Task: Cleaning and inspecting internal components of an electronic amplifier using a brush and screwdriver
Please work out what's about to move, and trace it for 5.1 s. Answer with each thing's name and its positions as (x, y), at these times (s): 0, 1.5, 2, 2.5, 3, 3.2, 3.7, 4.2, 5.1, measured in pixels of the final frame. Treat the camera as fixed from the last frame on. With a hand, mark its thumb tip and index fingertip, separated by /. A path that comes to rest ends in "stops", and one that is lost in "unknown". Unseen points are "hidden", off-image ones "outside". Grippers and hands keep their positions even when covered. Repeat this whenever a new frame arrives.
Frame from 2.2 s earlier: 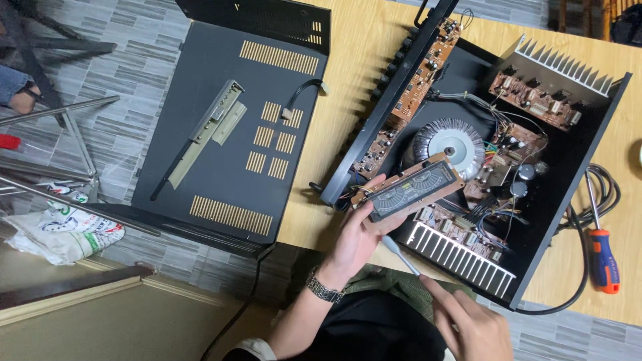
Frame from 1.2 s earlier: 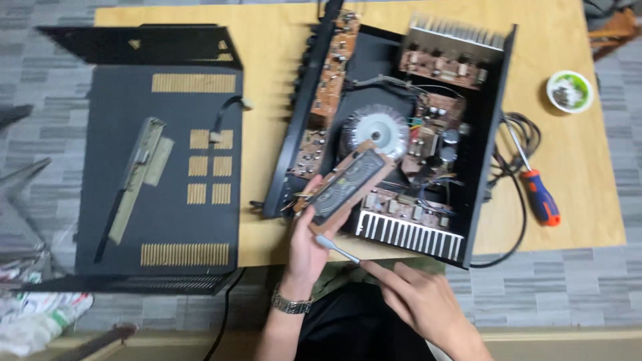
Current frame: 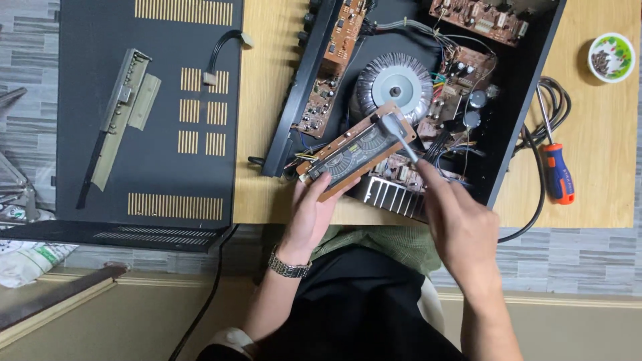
pink and grey toothbrush: (413, 157) (452, 156) (456, 151) (444, 148) (402, 175) (354, 195) (343, 199) (362, 196) (348, 161)
left hand: (330, 176)/(327, 153) (330, 180)/(347, 166) (330, 180)/(344, 163) (326, 179)/(341, 165) (327, 183)/(342, 169) (335, 188)/(344, 163) (345, 195)/(347, 162) (347, 198)/(346, 165) (340, 199)/(341, 164)
right hand: (432, 190)/(416, 159) (471, 192)/(470, 168) (474, 187)/(470, 166) (464, 185)/(456, 164) (428, 204)/(422, 181) (384, 216)/(378, 194) (374, 220)/(357, 194) (384, 217)/(366, 187) (379, 186)/(364, 160)

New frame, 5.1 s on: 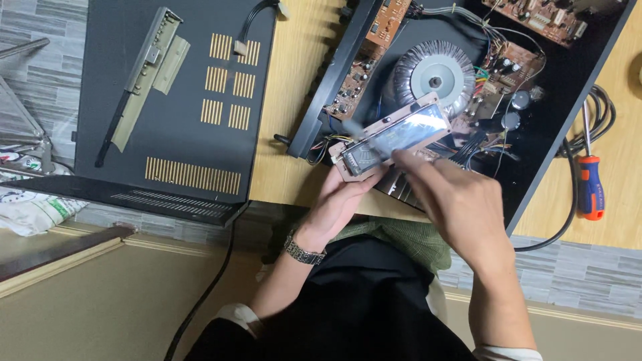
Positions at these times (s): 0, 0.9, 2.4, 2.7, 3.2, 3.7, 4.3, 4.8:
brown display circuit board: (391, 138) (391, 139) (393, 139) (393, 138) (396, 139) (397, 138) (393, 139) (406, 144)
pink and grey toothbrush: (383, 149) (372, 165) (353, 161) (361, 162) (357, 162) (354, 164) (390, 165) (621, 192)
left hand: (365, 187)/(370, 151) (368, 188)/(367, 156) (374, 183)/(368, 165) (374, 183)/(369, 161) (376, 185)/(369, 164) (379, 186)/(373, 162) (369, 184)/(371, 159) (383, 177)/(390, 146)
right hand: (413, 179)/(401, 150) (399, 186)/(386, 176) (380, 178)/(369, 170) (393, 181)/(381, 173) (391, 180)/(377, 173) (381, 182)/(375, 180) (423, 194)/(421, 167) (616, 216)/(630, 215)

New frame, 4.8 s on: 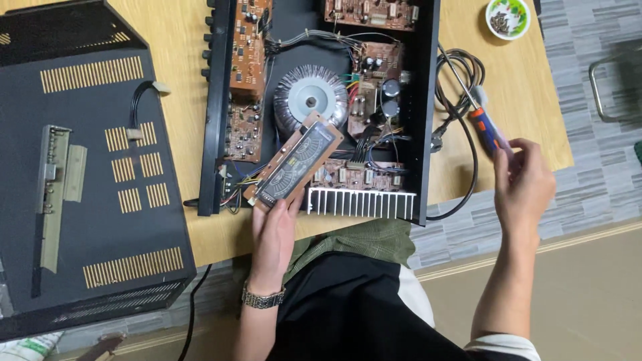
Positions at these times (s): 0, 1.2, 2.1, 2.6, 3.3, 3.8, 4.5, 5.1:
brown display circuit board: (295, 164) (287, 158) (271, 133) (274, 137) (274, 149) (284, 158) (281, 167) (280, 167)
pink and grey toothbrush: (495, 131) (452, 118) stops
left hand: (286, 201)/(282, 172) (257, 196)/(277, 176) (251, 188)/(266, 163) (253, 187)/(273, 166) (268, 194)/(271, 170) (273, 196)/(273, 174) (273, 217)/(263, 213) (271, 219)/(255, 213)
right hand: (502, 152)/(511, 148) (423, 134)/(428, 105) (286, 158)/(278, 139) (283, 160)/(275, 143) (502, 147)/(503, 135) (473, 147)/(484, 135) (470, 145)/(479, 135) (475, 147)/(483, 134)

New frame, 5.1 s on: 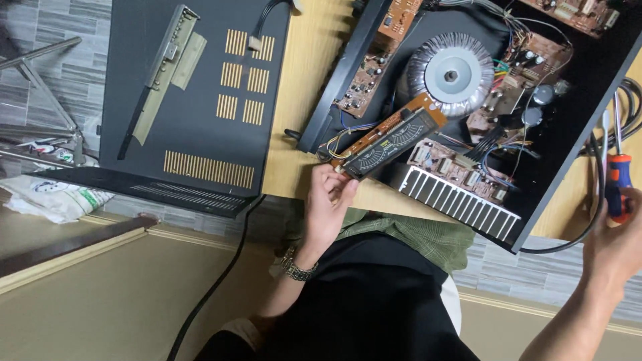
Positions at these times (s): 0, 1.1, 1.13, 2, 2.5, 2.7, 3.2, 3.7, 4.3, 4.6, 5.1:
pink and grey toothbrush: (605, 157) (605, 157) (605, 157) (605, 157) (605, 157) (605, 157) (610, 165) (612, 162) (377, 166) (365, 164) (364, 163)
left hand: (355, 186)/(340, 173) (334, 176)/(320, 160) (334, 176)/(320, 159) (336, 182)/(323, 149) (336, 180)/(325, 147) (336, 178)/(325, 146) (337, 174)/(325, 151) (336, 166)/(327, 153) (331, 159)/(327, 153) stops
right hand: (605, 203)/(627, 193) (619, 197)/(621, 207) (619, 197)/(621, 206) (619, 191)/(637, 188) (590, 193)/(612, 183) (596, 192)/(611, 184) (608, 189)/(618, 194) (626, 209)/(625, 190) (409, 183)/(409, 170) (393, 178)/(396, 175) (392, 176)/(392, 176)

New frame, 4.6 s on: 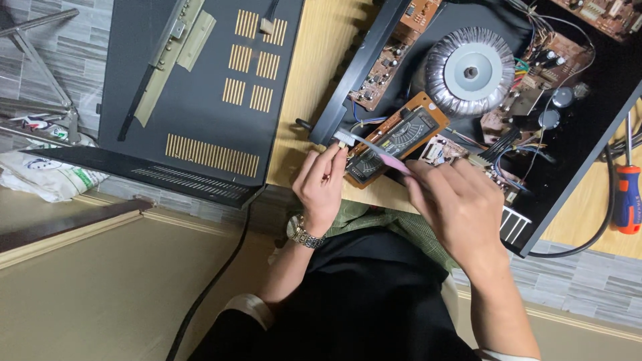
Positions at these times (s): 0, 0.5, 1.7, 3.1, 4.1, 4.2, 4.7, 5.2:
pink and grey toothbrush: (387, 158) (387, 157) (399, 154) (388, 160) (420, 169) (476, 171) outside outside
right hand: (410, 174)/(413, 171) (410, 172)/(410, 172) (428, 168)/(426, 168) (410, 172)/(412, 169) (447, 190)/(450, 176) (500, 199)/(508, 181) (630, 228)/outside (629, 197)/outside

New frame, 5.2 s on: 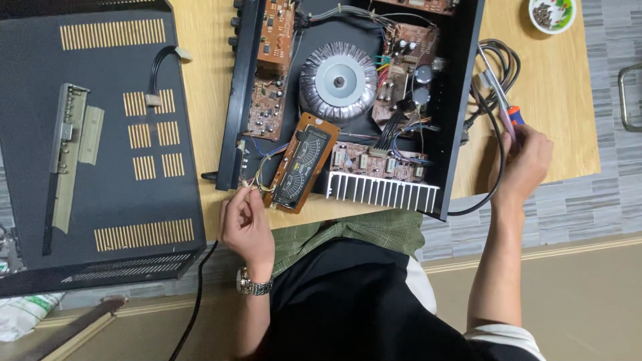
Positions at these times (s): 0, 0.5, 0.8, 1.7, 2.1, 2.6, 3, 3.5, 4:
brown display circuit board: (303, 162) (303, 162) (301, 160) (302, 167) (296, 145) (288, 130) (279, 119) (275, 114) (278, 109)
pink and grey toothbrush: (505, 114) (486, 118) (485, 120) (426, 147) stops
left hand: (256, 191)/(252, 185) (255, 198)/(244, 200) (274, 209)/(260, 198) (275, 215)/(278, 196) (271, 205)/(276, 188) (258, 195)/(263, 200) (247, 203)/(239, 195) (265, 209)/(235, 185) (262, 192)/(244, 182)
right hand: (509, 135)/(516, 129) (492, 135)/(500, 133) (490, 136)/(500, 135) (417, 155)/(431, 130) (295, 183)/(258, 162) (291, 158)/(257, 145) (281, 143)/(249, 135) (276, 138)/(244, 130) (276, 137)/(249, 128)

